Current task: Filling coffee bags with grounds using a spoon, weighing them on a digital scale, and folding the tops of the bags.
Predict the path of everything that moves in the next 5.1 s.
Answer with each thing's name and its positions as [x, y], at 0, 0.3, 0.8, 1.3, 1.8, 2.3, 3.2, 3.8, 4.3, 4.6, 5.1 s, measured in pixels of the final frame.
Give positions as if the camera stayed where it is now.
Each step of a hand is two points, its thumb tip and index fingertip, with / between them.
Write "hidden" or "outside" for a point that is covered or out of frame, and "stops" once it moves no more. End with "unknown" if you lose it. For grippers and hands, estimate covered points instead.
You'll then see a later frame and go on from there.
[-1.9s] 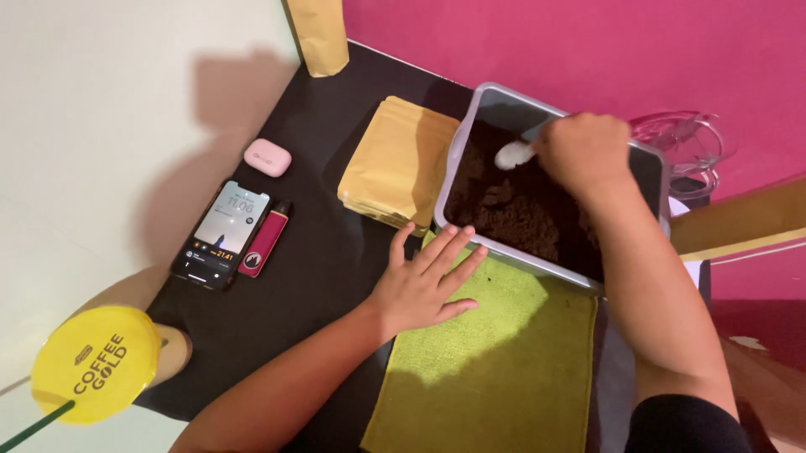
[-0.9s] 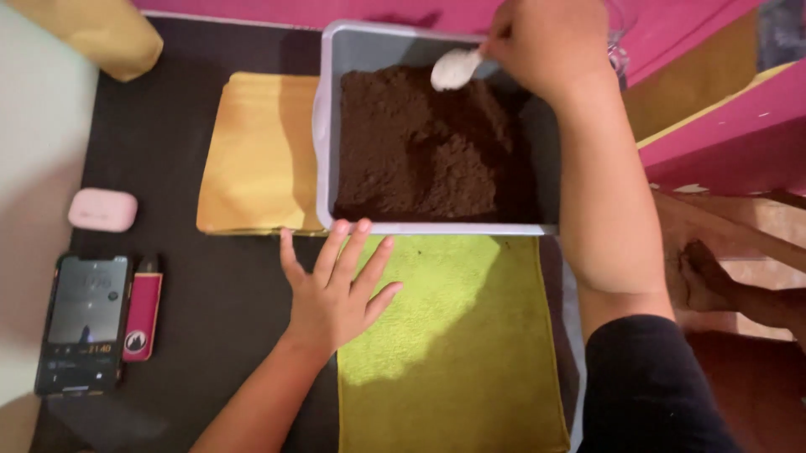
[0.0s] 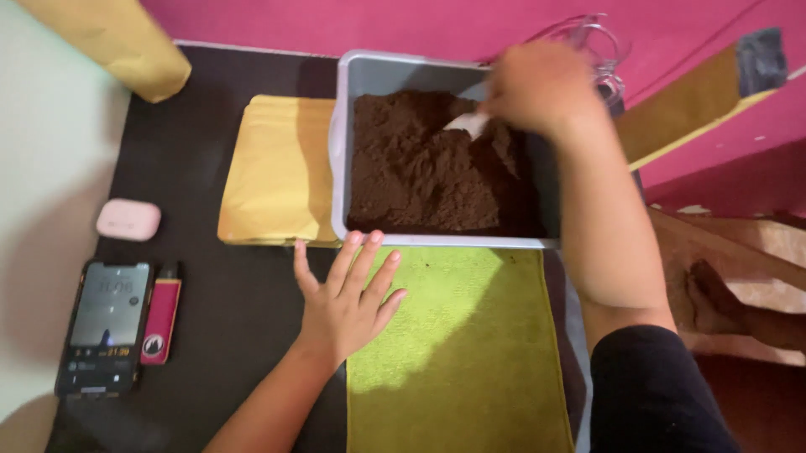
white plastic spoon: [472, 122] [466, 122] [440, 109] [505, 126] [512, 135] [485, 123] [500, 121] [480, 97] [532, 128] [522, 126] [522, 136]
left hand: [408, 285]/[400, 253] [408, 283]/[400, 251] [409, 278]/[404, 249] [404, 281]/[403, 248] [405, 282]/[402, 250] [404, 285]/[402, 253] [393, 282]/[395, 248] [376, 271]/[397, 243] stops
right hand: [478, 112]/[497, 107] [461, 101]/[493, 99] [450, 94]/[462, 94] [521, 100]/[530, 96] [534, 112]/[539, 104] [506, 112]/[500, 107] [517, 97]/[519, 105] [518, 83]/[510, 88] [558, 107]/[560, 115] [557, 111]/[566, 115] [561, 121]/[565, 127]

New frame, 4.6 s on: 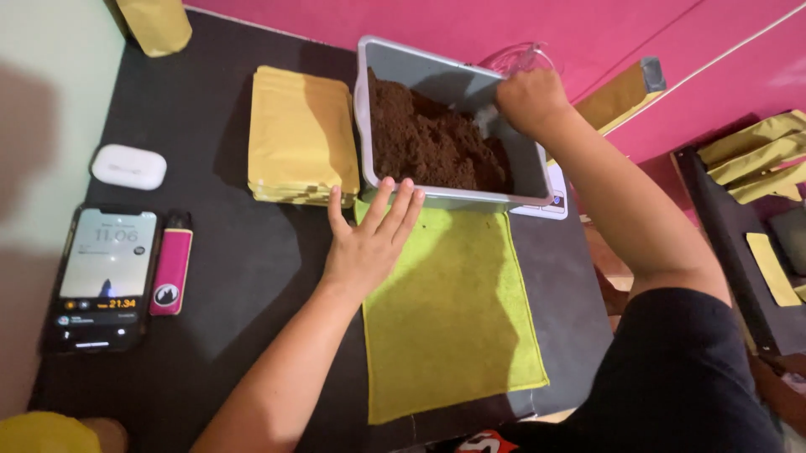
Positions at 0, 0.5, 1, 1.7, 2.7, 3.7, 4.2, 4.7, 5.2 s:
white plastic spoon: [486, 117] [487, 125] [487, 137] [511, 131] [477, 121] [429, 129] [429, 141] [433, 109] [404, 76]
left hand: [391, 218]/[420, 188] [394, 216]/[420, 187] [392, 223]/[420, 189] [393, 227]/[418, 191] [397, 230]/[417, 193] [397, 227]/[418, 193] [405, 230]/[422, 193] stops
right hand: [513, 106]/[520, 109] [516, 114]/[520, 118] [521, 159]/[513, 155] [522, 94]/[514, 86] [497, 119]/[494, 96] [443, 103]/[468, 118] [446, 121]/[451, 115] [442, 97]/[448, 89] [434, 71]/[432, 71]

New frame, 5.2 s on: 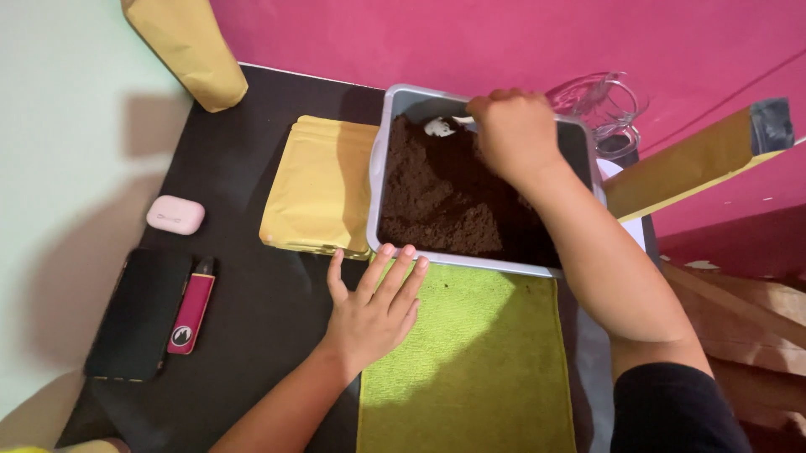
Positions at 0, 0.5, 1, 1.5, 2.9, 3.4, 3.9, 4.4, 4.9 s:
white plastic spoon: [446, 125] [429, 109] [412, 118] [448, 137] [427, 148] [427, 173] [409, 194] [396, 218] [438, 226]
right hand: [478, 120]/[477, 119] [463, 114]/[454, 112] [441, 119]/[438, 126] [478, 134]/[477, 134] [454, 147]/[452, 146] [436, 159]/[454, 161] [417, 178]/[431, 178] [404, 197]/[413, 192] [439, 209]/[448, 204]

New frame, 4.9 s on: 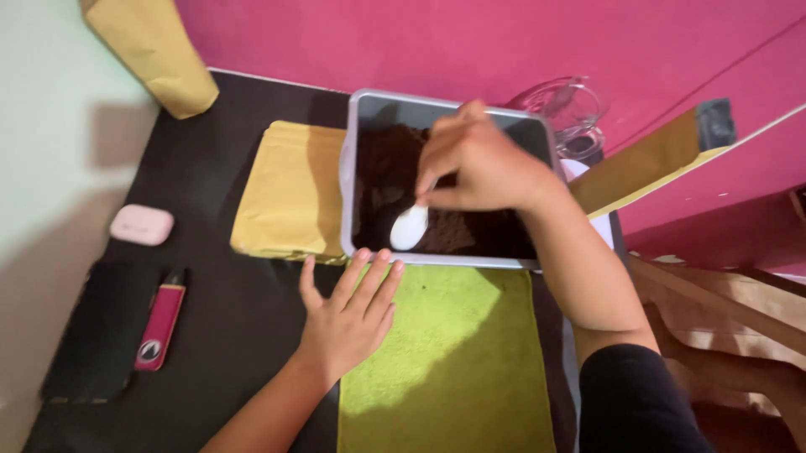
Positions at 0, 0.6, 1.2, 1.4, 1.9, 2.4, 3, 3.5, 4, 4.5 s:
white plastic spoon: [413, 220] [403, 205] [446, 173] [406, 227] [381, 187] [389, 188] [377, 159] [392, 204] [453, 141] [471, 160]
right hand: [414, 204]/[422, 198] [404, 193]/[419, 194] [453, 161]/[453, 156] [409, 212]/[408, 201] [395, 170]/[392, 170] [422, 180]/[400, 169] [401, 160]/[404, 164] [410, 194]/[414, 188] [477, 133]/[468, 145] [485, 145]/[485, 154]

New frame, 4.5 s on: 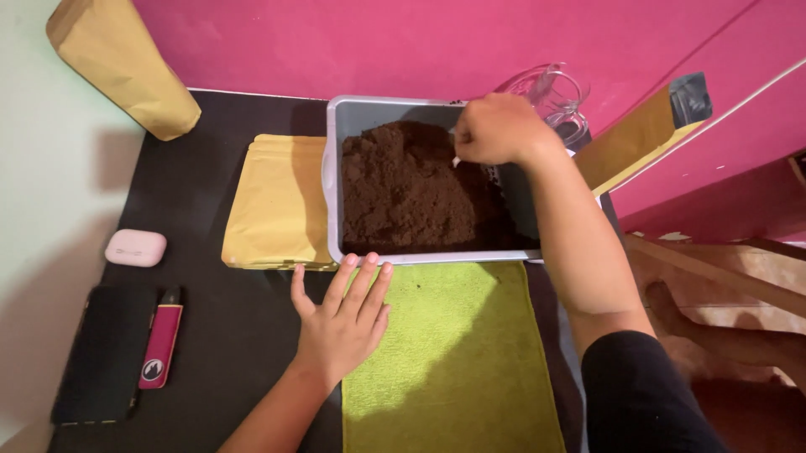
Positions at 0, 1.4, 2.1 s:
white plastic spoon: [457, 160] [469, 144] [474, 155]
right hand: [469, 144]/[471, 153] [500, 123]/[506, 135] [489, 135]/[493, 149]

